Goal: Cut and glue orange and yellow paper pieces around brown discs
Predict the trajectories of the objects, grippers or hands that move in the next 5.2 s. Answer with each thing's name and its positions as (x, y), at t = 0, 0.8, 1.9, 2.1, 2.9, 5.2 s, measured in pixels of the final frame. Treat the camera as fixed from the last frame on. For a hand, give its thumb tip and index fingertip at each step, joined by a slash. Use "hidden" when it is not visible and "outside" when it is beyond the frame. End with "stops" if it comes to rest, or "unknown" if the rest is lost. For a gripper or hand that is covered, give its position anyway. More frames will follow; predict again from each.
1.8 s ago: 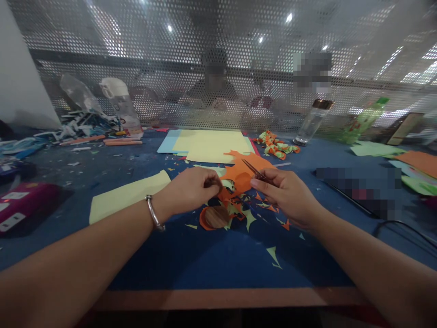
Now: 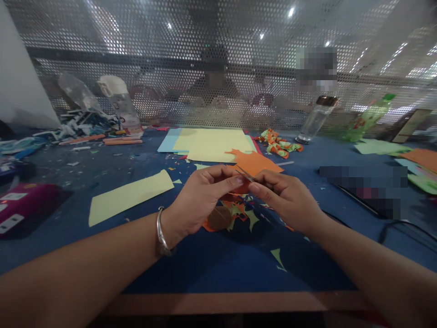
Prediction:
small orange paper circle: (241, 184) (242, 182) (242, 183) (241, 185) (245, 217) (244, 233)
small dark scissors: (249, 176) (252, 177) (251, 176) (250, 177) (255, 174) (268, 170)
left hand: (250, 177)/(245, 182) (247, 176)/(244, 179) (249, 176)/(243, 179) (248, 176)/(242, 180) (254, 211)/(248, 220) unknown
right hand: (248, 184)/(260, 199) (250, 183)/(266, 200) (251, 183)/(268, 202) (251, 184)/(268, 202) (252, 177)/(269, 194) (256, 172)/(267, 181)

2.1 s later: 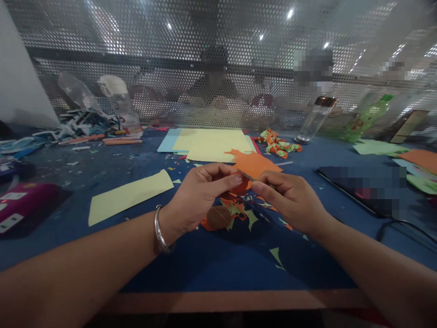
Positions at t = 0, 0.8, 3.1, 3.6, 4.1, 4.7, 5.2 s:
small orange paper circle: (240, 184) (244, 216) (243, 232) stops
large orange paper circle: (206, 224) (206, 224) (206, 224) (212, 221) (218, 218) (215, 218) (221, 187)
small dark scissors: (249, 177) (254, 173) (267, 170) (262, 181) (261, 191) (260, 195) (257, 198)
left hand: (248, 175)/(242, 179) (253, 210)/(248, 219) unknown
right hand: (250, 183)/(267, 201) (251, 176)/(268, 193) (255, 172)/(266, 181) (252, 185)/(267, 191) (253, 196)/(271, 200) (255, 200)/(267, 200) (258, 200)/(269, 197)

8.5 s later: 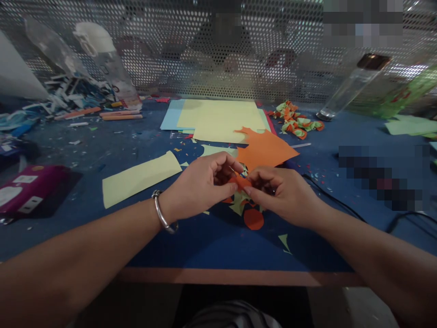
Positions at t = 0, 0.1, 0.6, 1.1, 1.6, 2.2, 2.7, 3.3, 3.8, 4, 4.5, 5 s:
left hand: (242, 186)/(240, 174) (243, 187)/(241, 176) (243, 189)/(244, 184) (241, 173)/(231, 172) (244, 175)/(240, 172) (246, 183)/(244, 188) (242, 175)/(240, 184) (246, 174)/(241, 177) (253, 179)/(244, 177) (252, 180)/(243, 176) (249, 188)/(245, 180) (253, 189)/(246, 187)
right hand: (245, 189)/(252, 196) (245, 190)/(251, 196) (254, 193)/(255, 196) (251, 186)/(246, 180) (250, 188)/(246, 189) (250, 182)/(249, 182) (251, 187)/(244, 184) (247, 183)/(246, 184) (245, 181)/(251, 179) stops

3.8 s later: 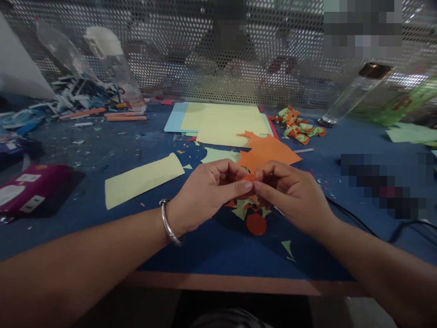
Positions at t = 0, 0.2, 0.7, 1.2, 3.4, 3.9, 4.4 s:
large orange paper circle: (250, 181) (250, 183) (246, 183) (244, 185) (258, 186) stops
left hand: (258, 184)/(249, 181) (257, 184)/(247, 180) (254, 192)/(249, 184) (257, 193)/(250, 191) unknown
right hand: (249, 185)/(256, 184) (249, 183)/(255, 182) (249, 184)/(254, 182) (250, 184)/(255, 185) (263, 184)/(269, 188) stops

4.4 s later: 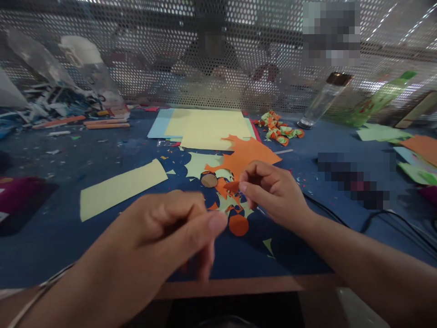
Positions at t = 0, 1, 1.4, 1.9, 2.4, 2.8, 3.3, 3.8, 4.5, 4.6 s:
small brown disc: (209, 179) hidden hidden (208, 180) (206, 179) (215, 175) (217, 186) hidden hidden hidden
small orange paper circle: (238, 225) (238, 225) (238, 225) (238, 225) (237, 227) (240, 229) (233, 206) (232, 200) (224, 189) (224, 190)
large orange paper circle: (232, 187) (221, 188) (219, 194) (212, 223) stops
left hand: (220, 203)/(211, 223) (226, 194)/(219, 167) (216, 183)/(218, 173) (212, 184)/(214, 178) (207, 185)/(214, 175) (220, 182)/(220, 179) (224, 192)/(225, 183) (235, 198)/(234, 186) (226, 187)/(220, 184) (227, 189)/(222, 184)
right hand: (239, 186)/(244, 188) (227, 187)/(232, 190) (228, 195)/(232, 197) (222, 219)/(223, 224) (236, 228)/(233, 225) (237, 231)/(235, 229) (229, 208)/(235, 207) (230, 200)/(235, 197) (234, 194)/(231, 192) (234, 192)/(233, 191)

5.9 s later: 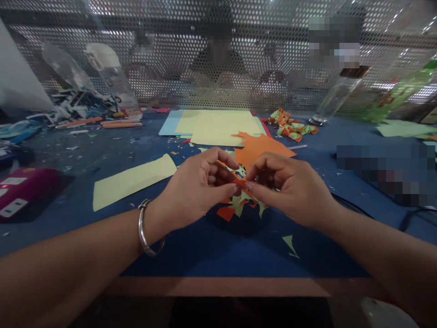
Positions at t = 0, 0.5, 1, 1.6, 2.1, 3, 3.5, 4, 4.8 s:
small orange paper circle: (240, 183) (243, 183) (236, 194) (239, 188) (238, 186) (235, 184) (238, 180) (243, 181) (241, 175)
left hand: (245, 190)/(236, 170) (244, 186)/(234, 168) (238, 203)/(239, 175) (242, 195)/(240, 176) (239, 194)/(233, 170) (239, 184)/(231, 162) (242, 179)/(230, 162) (251, 186)/(233, 159) (246, 177)/(227, 161)
right hand: (244, 186)/(249, 184) (246, 189)/(248, 190) (246, 203)/(250, 204) (249, 197)/(252, 198) (248, 188)/(247, 189) (248, 188)/(240, 183) (245, 187)/(244, 189) (244, 185)/(247, 188) (243, 181)/(249, 183)

